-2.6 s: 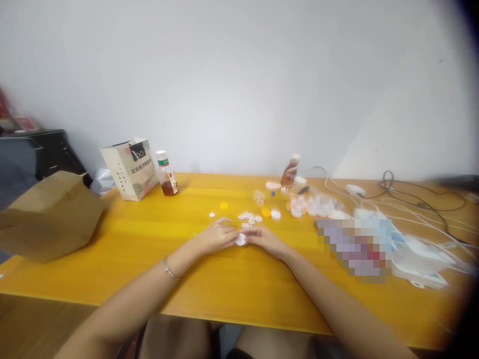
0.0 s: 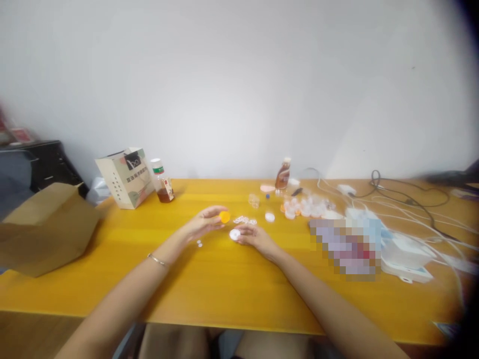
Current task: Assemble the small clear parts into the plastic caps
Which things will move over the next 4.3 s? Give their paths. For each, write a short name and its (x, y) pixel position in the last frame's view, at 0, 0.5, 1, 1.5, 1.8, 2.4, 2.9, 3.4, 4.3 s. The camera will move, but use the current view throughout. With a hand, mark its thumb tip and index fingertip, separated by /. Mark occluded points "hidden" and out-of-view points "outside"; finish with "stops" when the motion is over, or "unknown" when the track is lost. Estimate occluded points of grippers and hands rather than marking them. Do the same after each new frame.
orange plastic disc: (225, 216) (232, 229) (234, 233) (234, 233) (234, 232) (235, 230) (236, 231) (237, 233) (231, 245)
clear cap with white insert: (235, 234) (237, 233) (237, 235) (237, 233) (238, 233) (237, 231) (239, 231) (236, 237) (231, 249)
left hand: (221, 219)/(225, 210) (231, 233)/(236, 223) (234, 239)/(240, 227) (235, 239)/(239, 228) (235, 238)/(236, 228) (234, 235)/(237, 224) (233, 237)/(237, 225) (233, 238)/(239, 229) (234, 252)/(237, 245)
right hand: (239, 239)/(236, 229) (238, 236)/(237, 228) (238, 237)/(235, 229) (239, 238)/(236, 227) (239, 235)/(236, 224) (241, 231)/(238, 227) (241, 230)/(238, 229) (241, 231)/(237, 229) (259, 216)/(259, 222)

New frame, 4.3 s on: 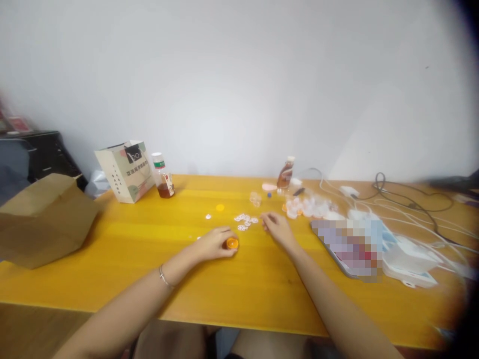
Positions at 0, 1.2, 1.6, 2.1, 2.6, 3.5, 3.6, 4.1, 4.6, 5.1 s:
clear cap with white insert: (232, 246) (238, 254) stops
left hand: (235, 249)/(238, 243) (237, 234)/(241, 221) (232, 230)/(235, 228) (227, 228)/(234, 229) (237, 230)/(238, 224) (237, 229)/(239, 225) (237, 229)/(238, 225) (238, 230)/(239, 225) (237, 229)/(238, 227) (232, 228)/(236, 217)
right hand: (262, 215)/(261, 221) (243, 231)/(236, 229) (244, 232)/(239, 233) (243, 228)/(244, 230) (241, 229)/(238, 228) (240, 229)/(236, 231) (240, 230)/(237, 231) (239, 232)/(238, 235) (238, 231)/(239, 234) (265, 211)/(265, 214)

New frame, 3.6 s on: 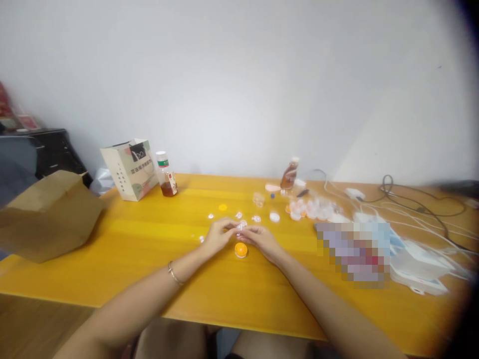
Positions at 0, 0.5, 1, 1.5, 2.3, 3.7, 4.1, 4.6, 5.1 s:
white round disc: (274, 216) (274, 216) (274, 216) (267, 212) (253, 217) stops
right hand: (243, 230)/(240, 231) (242, 232)/(241, 235) (241, 231)/(242, 235) (268, 212)/(268, 215) (256, 215)/(257, 221) (244, 229)/(242, 231) (245, 228)/(242, 231) (244, 229)/(242, 230) (241, 229)/(241, 232)

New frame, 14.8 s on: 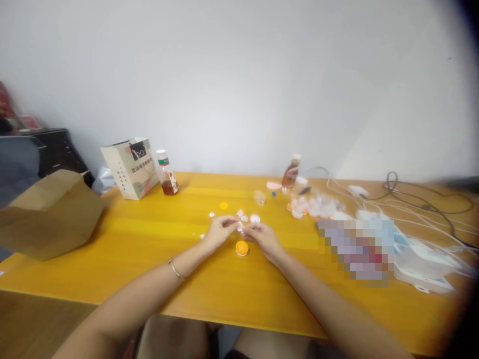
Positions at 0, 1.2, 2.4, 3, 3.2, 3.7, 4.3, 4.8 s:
orange plastic disc: (242, 247) (242, 244) (242, 242) (241, 242) (241, 240) (241, 243) (244, 232) (244, 232)
clear cap with white insert: (242, 252) hidden (242, 247) (241, 246) (241, 245) (241, 246) (245, 235) (245, 234)
clear plastic cap: (260, 197) (260, 197) (259, 201) (242, 210) stops
small whitish plastic part: (241, 225) (244, 238) (243, 238) (242, 238) (241, 237) (241, 238) (239, 229) (238, 229)
left hand: (241, 224)/(240, 222) (242, 241)/(246, 241) (260, 202)/(261, 200) (239, 209)/(240, 209) (236, 208)/(237, 198) (243, 241)/(250, 232) (238, 230)/(242, 221) (239, 232)/(237, 224)
right hand: (243, 227)/(244, 230) (239, 247)/(241, 239) (243, 249)/(243, 238) (242, 250)/(242, 239) (242, 248)/(242, 238) (241, 247)/(241, 238) (242, 239)/(242, 230) (241, 238)/(243, 228)

